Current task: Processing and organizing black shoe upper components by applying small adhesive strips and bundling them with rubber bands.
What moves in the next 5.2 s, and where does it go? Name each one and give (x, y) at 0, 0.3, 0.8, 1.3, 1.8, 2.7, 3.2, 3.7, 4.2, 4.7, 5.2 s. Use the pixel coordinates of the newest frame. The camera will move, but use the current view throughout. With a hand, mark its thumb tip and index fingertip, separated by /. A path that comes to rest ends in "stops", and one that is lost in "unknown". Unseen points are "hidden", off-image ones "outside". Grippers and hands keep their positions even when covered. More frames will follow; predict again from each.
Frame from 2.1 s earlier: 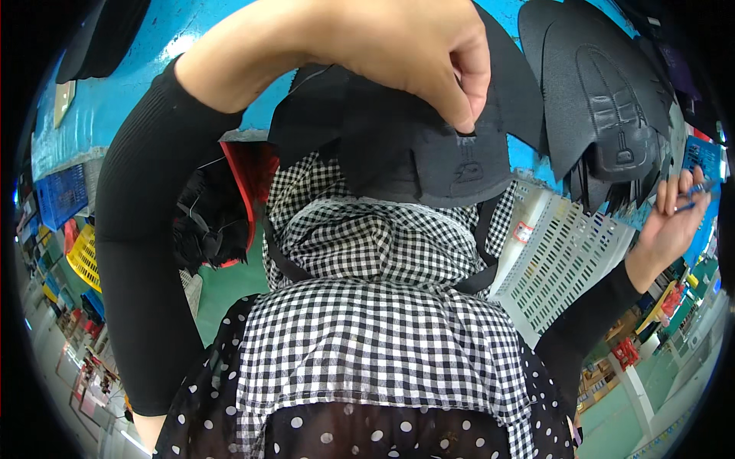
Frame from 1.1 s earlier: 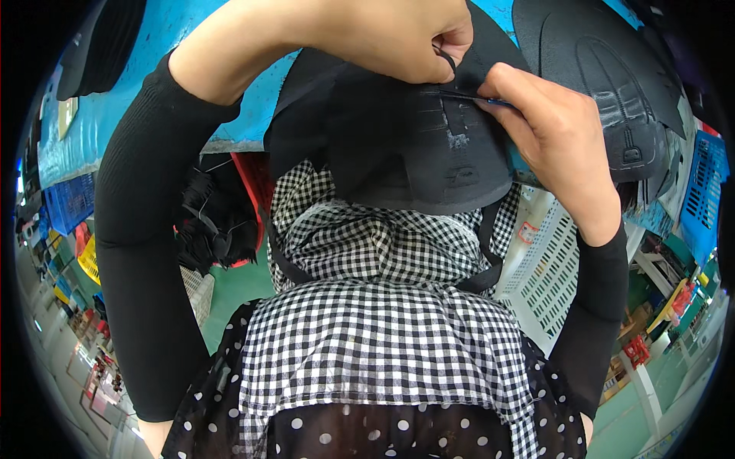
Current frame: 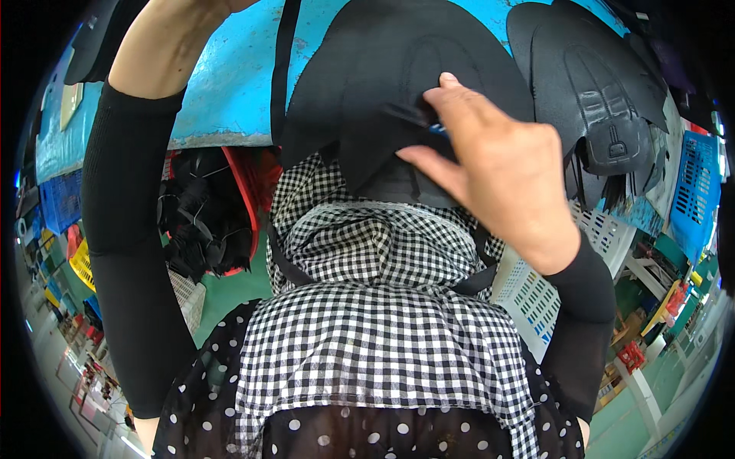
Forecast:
blue-handled thread snips: (425, 123) (466, 99) (670, 157) (513, 146) (490, 116) (404, 151) (664, 141) (569, 160) (465, 173) (438, 170) (466, 149)
long black fabric strip: (283, 63) (283, 64) (315, 79) (457, 125) (448, 74) (331, 31) (283, 91) (311, 97) (316, 112) (418, 114) (415, 92)
black shoe upper: (431, 98) (432, 101) (617, 120) (584, 94) (584, 94) (584, 94) hidden hidden hidden hidden hidden
black shoe upper: hidden hidden (439, 121) (450, 127) (443, 118) (434, 93) (601, 91) (581, 80) stops
black shoe upper: hidden hidden hidden hidden hidden hidden (391, 111) (409, 131) (412, 141) (420, 130) (407, 128)
left hand: outside outside (460, 109)/(451, 106) (456, 113)/(446, 107) (441, 67)/(424, 65) outside/(460, 3) (405, 72)/(412, 68) (410, 113)/(408, 113) (407, 128)/(410, 127) (406, 115)/(406, 98) (405, 83)/(391, 84)
right hand: (435, 140)/(436, 100) (460, 110)/(454, 84) (675, 173)/(666, 156) (518, 151)/(525, 135) (489, 122)/(494, 109) (434, 163)/(435, 120) (675, 159)/(673, 136) (548, 163)/(552, 137) (469, 181)/(471, 164) (459, 173)/(462, 172) (463, 157)/(470, 146)

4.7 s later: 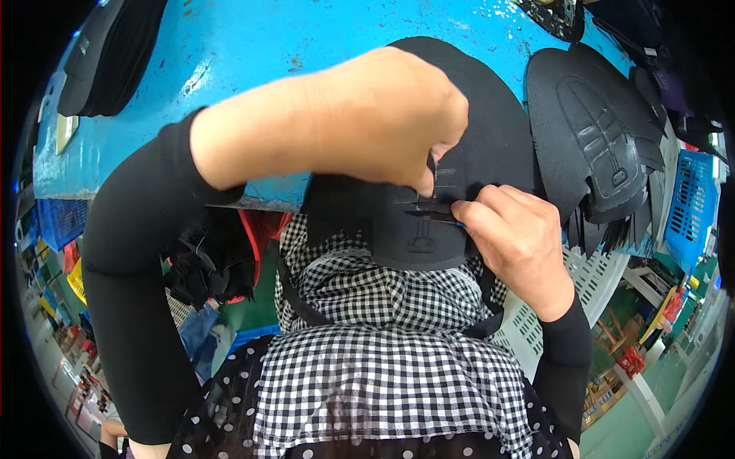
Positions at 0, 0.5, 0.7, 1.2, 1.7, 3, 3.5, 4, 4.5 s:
blue-handled thread snips: (448, 218) (476, 199) (461, 220) (486, 164) (493, 177) (513, 126) (656, 195) (561, 152) (467, 176)
long black fabric strip: (432, 166) (433, 150) (432, 150) (434, 142) (445, 103) (295, 162) (308, 158) (324, 144) (350, 128)
black shoe upper: (434, 184) (427, 184) (428, 180) (428, 177) (432, 170) (469, 110) (594, 133) (579, 115) (579, 115)
black shoe upper: hidden hidden hidden hidden hidden (392, 173) (392, 173) (428, 163) (428, 153)
left hand: (421, 167)/(421, 150) (425, 142)/(409, 139) (423, 136)/(411, 133) (427, 144)/(419, 141) (446, 118)/(434, 110) (416, 131)/(401, 129) (419, 146)/(418, 138) (430, 142)/(422, 145) (430, 108)/(426, 88)
right hand: (467, 219)/(471, 222) (472, 206)/(480, 197) (467, 217)/(473, 210) (476, 178)/(494, 163) (468, 188)/(485, 173) (478, 114)/(479, 124) (669, 191)/(658, 171) (546, 168)/(547, 143) (481, 178)/(482, 166)

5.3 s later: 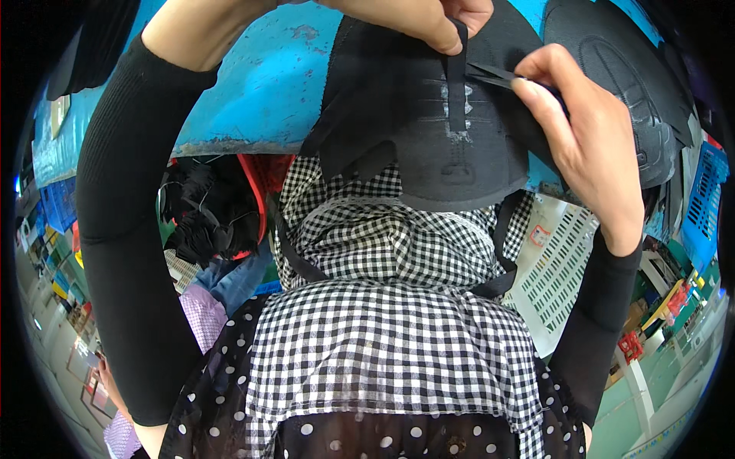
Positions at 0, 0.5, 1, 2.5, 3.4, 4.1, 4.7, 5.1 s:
blue-handled thread snips: (511, 80) (511, 134) (410, 147) hidden (716, 220) (537, 169) (503, 135) (519, 93)
long black fabric strip: (457, 52) hidden hidden hidden (126, 134) (222, 141) (223, 131) (230, 113)
black shoe upper: (454, 106) (453, 95) (437, 82) (404, 60) (625, 109) (632, 110) stops
black shoe upper: hidden hidden hidden hidden (380, 119) (425, 144) (419, 129) (423, 121)
left hand: (461, 48)/(448, 42) (450, 1)/(440, 3) (424, 11)/(425, 1) (248, 105)/(280, 79) (330, 30)/(333, 32) (437, 106)/(418, 115) (422, 65)/(409, 49) (415, 39)/(394, 43)
right hand: (512, 89)/(525, 79) (505, 125)/(503, 103) (413, 193)/(429, 102) (453, 61)/(455, 34) (695, 220)/(700, 169) (530, 176)/(543, 162) (527, 152)/(523, 130) (511, 108)/(526, 80)

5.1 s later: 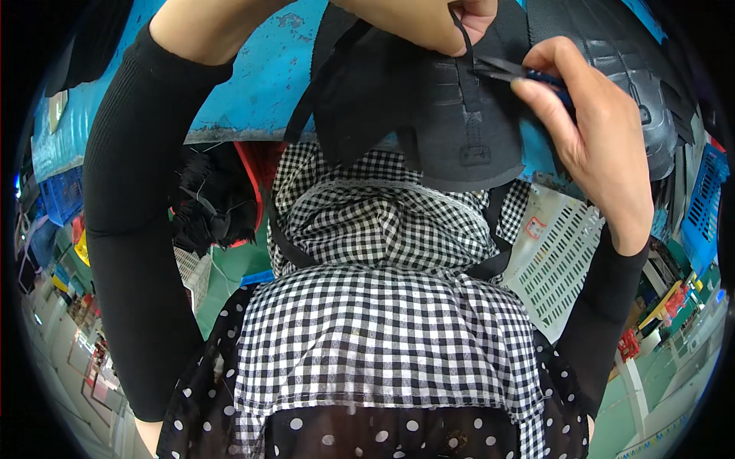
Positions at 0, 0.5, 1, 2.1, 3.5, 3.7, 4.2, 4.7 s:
blue-handled thread snips: (526, 76) (522, 93) (632, 62) (505, 74) (454, 120) (513, 126) (610, 149) hidden
long black fabric strip: (322, 75) (299, 110) (257, 45) (298, 83) (302, 45) (254, 31) hidden hidden
black shoe upper: (459, 92) (459, 81) (579, 34) (607, 60) (607, 60) hidden hidden hidden
black shoe upper: hidden hidden (420, 45) (424, 65) (425, 39) hidden hidden hidden
stack of black shoe uppers: (629, 92) (629, 92) (629, 92) (629, 92) (629, 92) (547, 21) (585, 71) (558, 82)
left hand: (457, 38)/(441, 38) (489, 6)/(478, 9) outside (423, 13)/(415, 8) outside unknown
right hand: (520, 86)/(531, 67) (515, 99)/(515, 76) (608, 75)/(609, 46) (517, 77)/(512, 60) (451, 116)/(444, 66) (668, 69)/(651, 39) (632, 156)/(630, 112) unknown

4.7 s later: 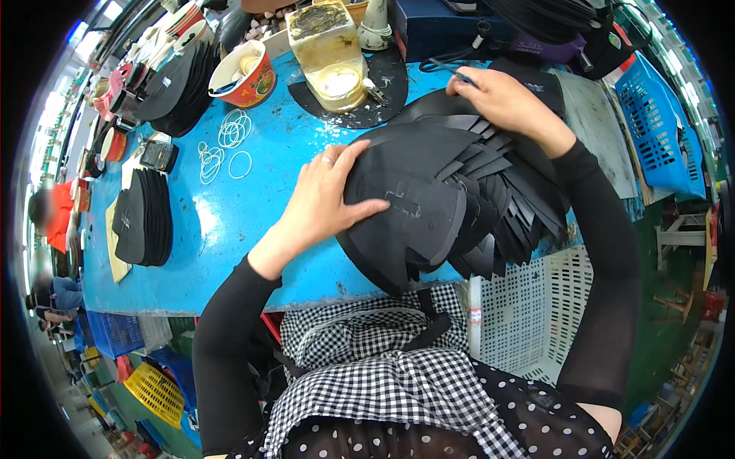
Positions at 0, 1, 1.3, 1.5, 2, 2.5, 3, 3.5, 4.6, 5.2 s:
blue-handled thread snips: (462, 78) (397, 202) (560, 127) (588, 126) (577, 143) (563, 163) (560, 150) (477, 128) (426, 176) (538, 193)
stack of black shoe uppers: (448, 195) (377, 288) (370, 288) (353, 282) (478, 193) (467, 218) (421, 241) (414, 257) (387, 266) (378, 274)
left hand: (379, 209)/(364, 142) (345, 291)/(347, 219) (333, 303)/(344, 250) (295, 294)/(309, 241) (459, 175)/(459, 137) (477, 183)/(470, 129) (402, 220)/(396, 150) (366, 287)/(379, 197) (356, 285)/(374, 187) (331, 285)/(333, 198)
right hand: (458, 87)/(455, 89) (388, 221)/(373, 217) (545, 147)/(518, 135) (577, 120)/(567, 109) (546, 165)/(538, 146) (548, 169)/(529, 163) (544, 147)/(523, 150) (467, 138)/(462, 141) (422, 184)/(404, 185) (540, 257)/(538, 240)

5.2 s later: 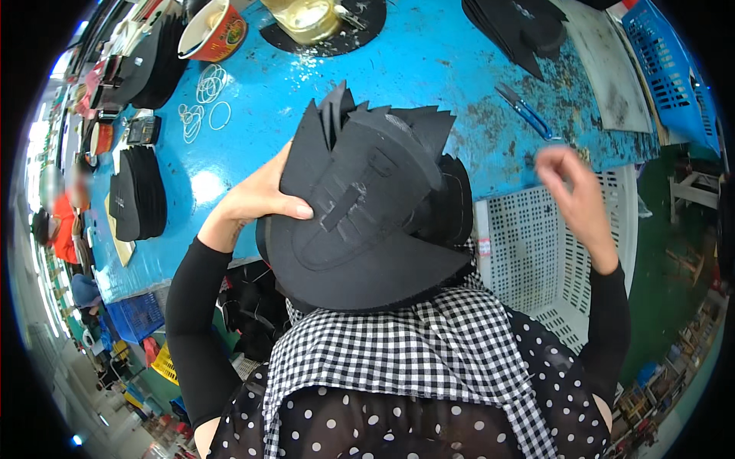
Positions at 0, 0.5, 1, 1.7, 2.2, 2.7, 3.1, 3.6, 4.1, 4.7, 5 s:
stack of black shoe uppers: (365, 207) (357, 207) (345, 210) (309, 208) (309, 197) (306, 197) (306, 191) (337, 179) (323, 180) (321, 180) (315, 206)
left hand: (313, 217)/(314, 135) (285, 225)/(294, 151) (302, 219)/(283, 159) (261, 235)/(263, 206) (278, 213)/(242, 179) (271, 238)/(248, 191) (281, 236)/(253, 192) (309, 204)/(286, 160) (256, 204)/(271, 173) (299, 259)/(278, 215) (265, 238)/(273, 208)
right hand: (535, 182)/(532, 164) (468, 292)/(431, 230) (390, 304)/(380, 250) (395, 269)/(390, 246) (345, 270)/(366, 254) (343, 238)/(358, 217) (335, 239)/(342, 218) (375, 224)/(379, 217) (316, 123)/(357, 87) (358, 146)/(358, 116) (356, 212)/(337, 141)

